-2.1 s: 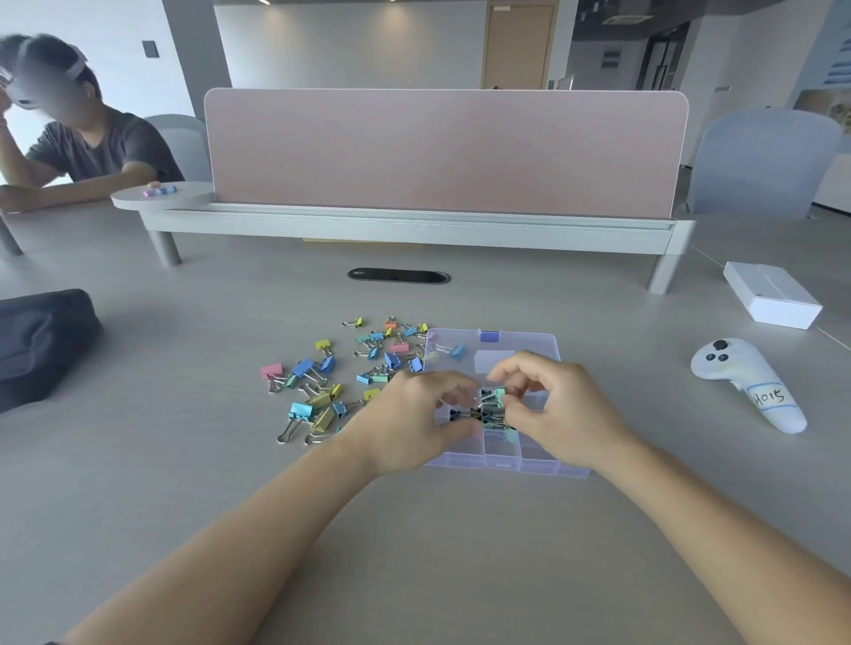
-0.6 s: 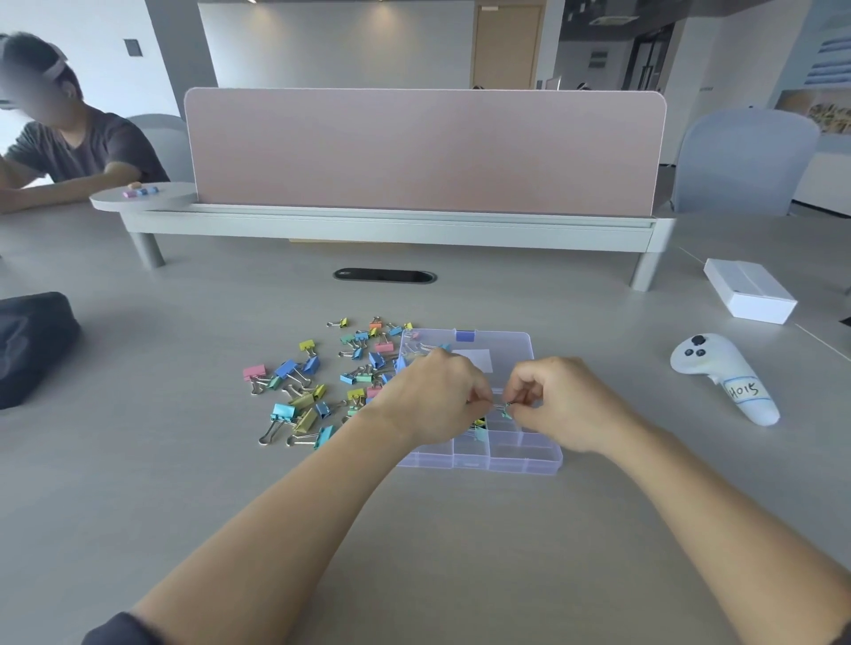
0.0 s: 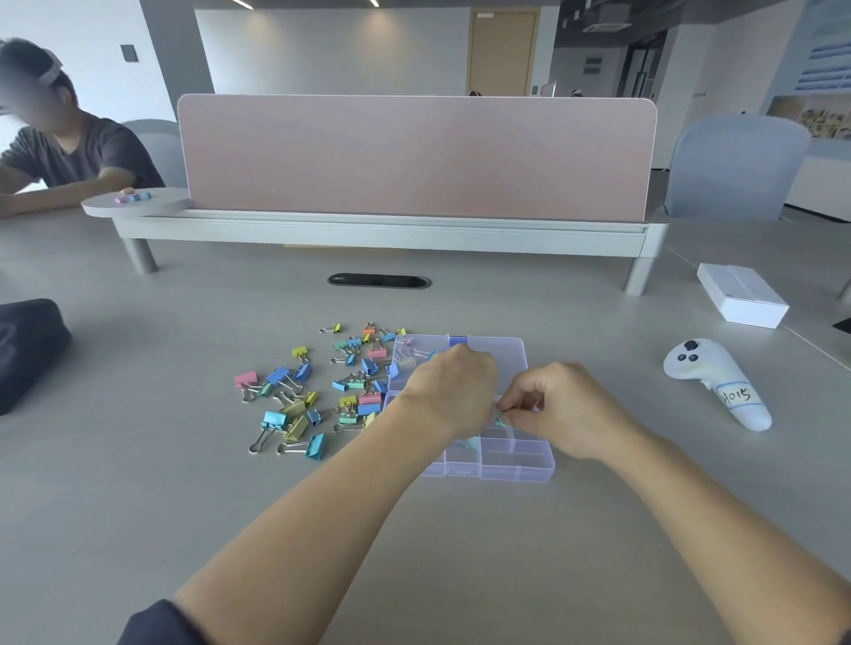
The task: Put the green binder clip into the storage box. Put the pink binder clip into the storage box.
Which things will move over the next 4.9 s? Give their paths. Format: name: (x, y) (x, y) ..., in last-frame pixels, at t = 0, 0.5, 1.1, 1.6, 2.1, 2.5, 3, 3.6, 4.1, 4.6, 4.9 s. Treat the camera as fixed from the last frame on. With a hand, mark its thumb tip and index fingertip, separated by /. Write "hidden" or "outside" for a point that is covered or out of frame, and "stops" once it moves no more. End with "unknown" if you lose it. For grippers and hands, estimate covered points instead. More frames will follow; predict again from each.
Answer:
blue binder clip: (339, 386) (339, 386) (339, 386) hidden hidden hidden (493, 413) hidden hidden (489, 422) (489, 422)
left hand: (474, 391)/(471, 391) (475, 389)/(474, 388) (491, 427)/(477, 398) (435, 368)/(445, 374) (342, 369)/(332, 388) (324, 366)/(333, 370) (473, 405)/(487, 413) (468, 395)/(482, 394) (480, 394)/(485, 383) (475, 388)/(472, 396) (371, 342)/(380, 338)
right hand: (507, 415)/(502, 416) (508, 415)/(497, 419) (507, 417)/(499, 422) (503, 420)/(503, 433) (504, 418)/(493, 426) (504, 420)/(493, 425) (521, 410)/(494, 422) (529, 410)/(491, 421) (516, 421)/(488, 439) (515, 418)/(489, 436) (527, 412)/(502, 433)

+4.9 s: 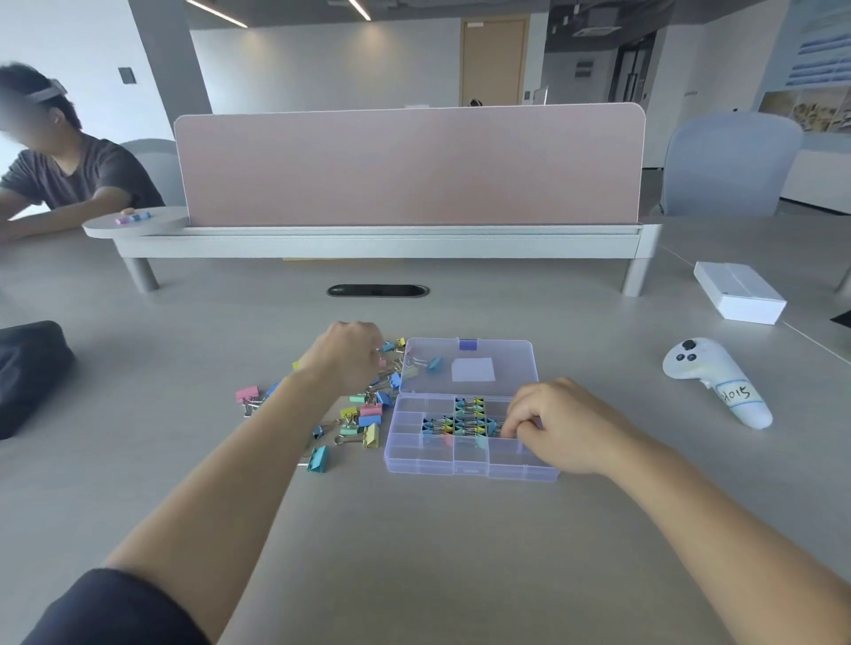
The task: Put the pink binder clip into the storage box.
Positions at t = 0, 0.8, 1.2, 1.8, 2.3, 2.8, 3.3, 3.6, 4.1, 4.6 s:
pink binder clip: hidden hidden hidden (495, 416) (494, 409) (497, 410) (510, 427) stops
left hand: (370, 353)/(379, 348) (359, 341)/(364, 339) (355, 349)/(365, 336) (487, 415)/(491, 409) (490, 417)/(484, 407) (488, 411)/(476, 408) (493, 417)/(483, 411) (495, 404)/(491, 390) (495, 398)/(499, 390) (490, 394)/(497, 389)
right hand: (527, 417)/(503, 440) (528, 415)/(500, 436) (530, 415)/(503, 439) (529, 419)/(503, 440) (515, 419)/(501, 418) (505, 416)/(500, 415) (520, 419)/(509, 425) (515, 421)/(501, 427) (523, 421)/(507, 428) (534, 422)/(513, 437)

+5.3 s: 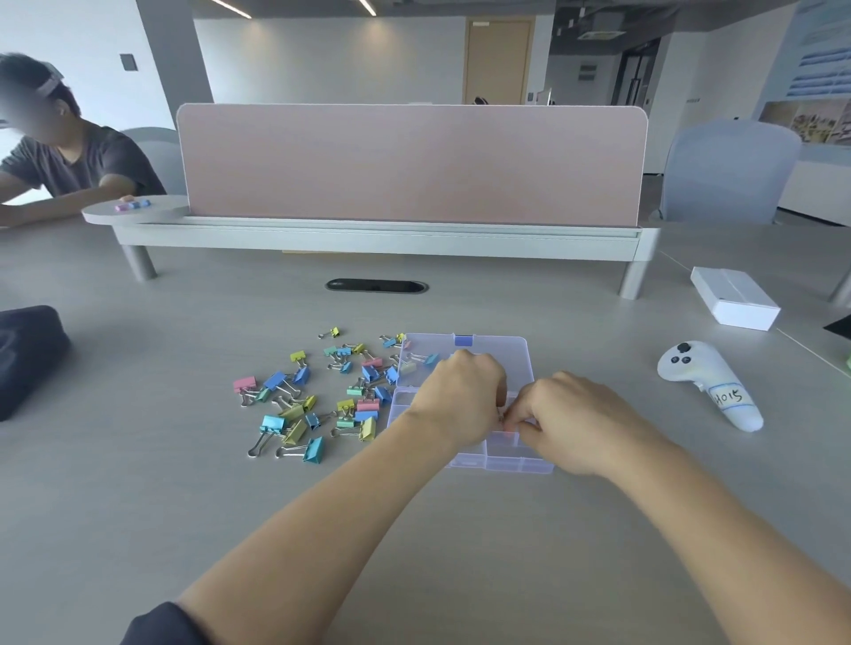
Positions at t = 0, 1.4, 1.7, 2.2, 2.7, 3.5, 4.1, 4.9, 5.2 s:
yellow binder clip: (346, 406) hidden hidden (430, 389) (464, 410) (495, 426) stops
left hand: (498, 397)/(501, 395) (348, 419)/(352, 409) (348, 404)/(347, 401) (435, 398)/(431, 393) (464, 415)/(460, 409) (489, 414)/(491, 414) (463, 408)/(493, 424) (485, 402)/(500, 404) (483, 409)/(499, 424)
right hand: (527, 418)/(505, 430) (510, 419)/(507, 430) (511, 415)/(511, 430) (512, 419)/(511, 428) (514, 419)/(506, 422) (501, 428)/(508, 419) (515, 418)/(510, 427) (520, 419)/(510, 442) (513, 422)/(504, 440)

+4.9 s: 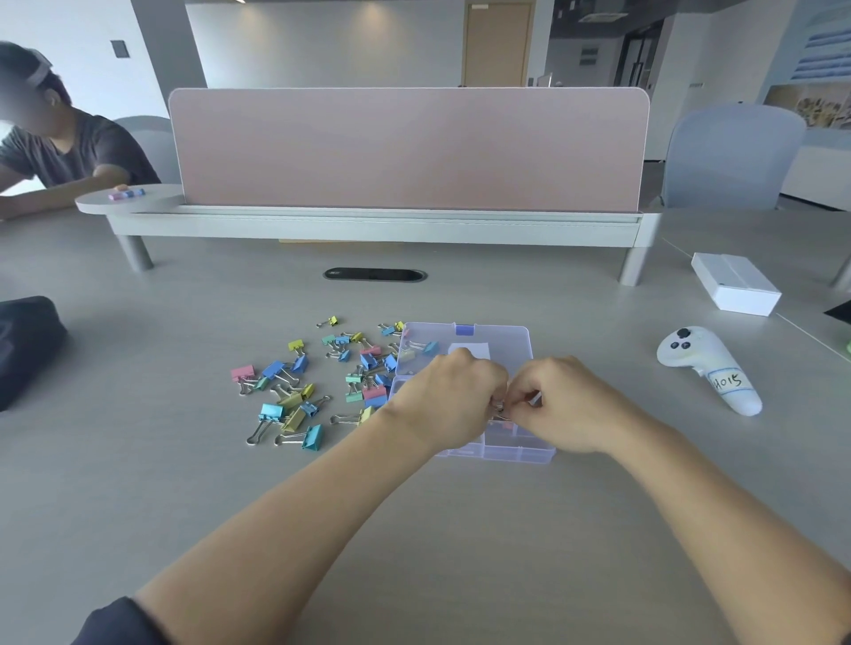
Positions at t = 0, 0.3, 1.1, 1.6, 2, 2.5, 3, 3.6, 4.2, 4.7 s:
green binder clip: (352, 379) (352, 379) hidden hidden (345, 380) hidden hidden hidden (489, 412) (488, 405)
left hand: (484, 389)/(499, 390) (482, 395)/(498, 410) (449, 390)/(449, 405) (347, 369)/(358, 366) (352, 375)/(367, 382) (321, 374)/(348, 370) (317, 373)/(349, 355) (428, 359)/(430, 358) (480, 395)/(488, 380) (470, 397)/(493, 371)
right hand: (519, 405)/(508, 428) (512, 408)/(503, 426) (511, 415)/(507, 428) (510, 414)/(506, 427) (510, 413)/(506, 431) (507, 413)/(501, 429) (508, 413)/(502, 429) (505, 413)/(502, 428) (497, 415)/(510, 433) (500, 401)/(503, 400)

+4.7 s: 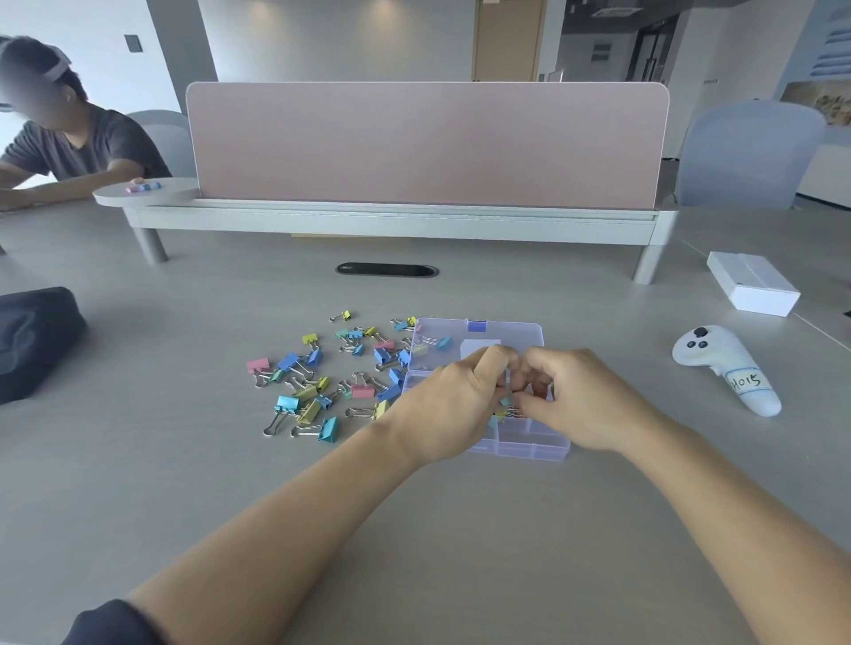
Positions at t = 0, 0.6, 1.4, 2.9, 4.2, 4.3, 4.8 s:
clear purple storage box: (481, 388) (481, 388) (481, 388) (451, 368) (452, 370) (452, 370) (482, 393)
green binder clip: (505, 400) (522, 417) (522, 424) hidden hidden hidden hidden
blue binder clip: (395, 376) (395, 376) (395, 376) hidden (431, 370) (448, 372) (497, 406)
left hand: (485, 393)/(509, 366) (499, 396)/(514, 367) (484, 408)/(503, 405) (351, 352)/(358, 358) (424, 360)/(420, 365) (444, 370)/(437, 377) (500, 416)/(490, 416)
right hand: (516, 396)/(520, 396) (524, 403)/(516, 414) (541, 398)/(512, 418) (510, 386)/(483, 390) (450, 360)/(432, 357) (469, 355)/(441, 354) (504, 392)/(493, 393)

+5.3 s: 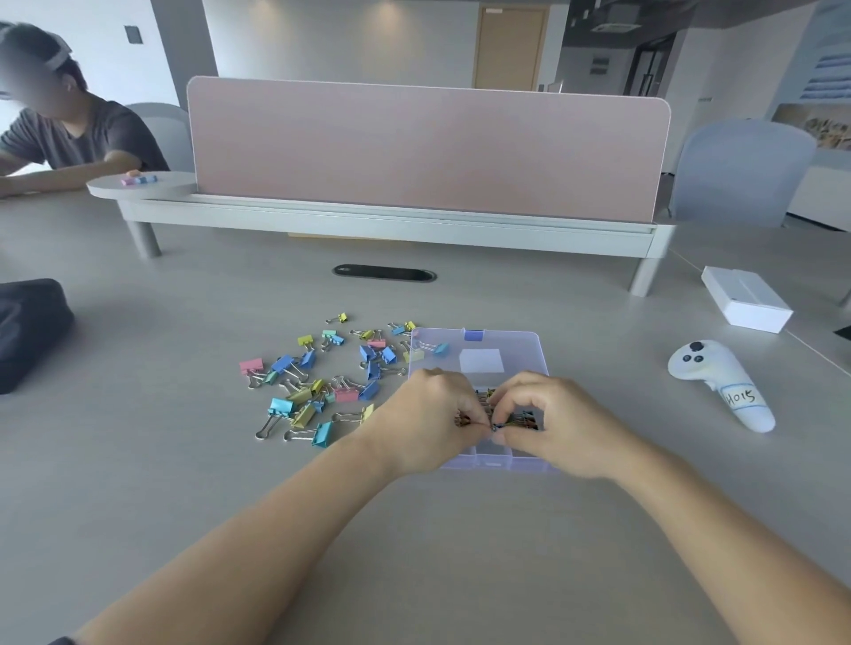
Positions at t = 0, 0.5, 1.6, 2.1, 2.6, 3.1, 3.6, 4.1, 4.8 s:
small yellow binder clip: (368, 334) (368, 334) (368, 334) (368, 334) (368, 334) (404, 343) (444, 354) (489, 366) (486, 427)
left hand: (483, 426)/(485, 433) (492, 421)/(495, 426) (483, 395)/(484, 405) (489, 418)/(480, 408) (484, 410)/(475, 398) (472, 376)/(467, 378) (354, 330)/(373, 323) (485, 372)/(492, 372) (480, 413)/(498, 422)
right hand: (492, 434)/(492, 430) (496, 437)/(500, 431) (498, 423)/(501, 425) (496, 434)/(510, 426) (492, 432)/(503, 418) (497, 434)/(491, 433) (498, 425)/(505, 443) (523, 421)/(488, 425) (521, 418)/(489, 427)

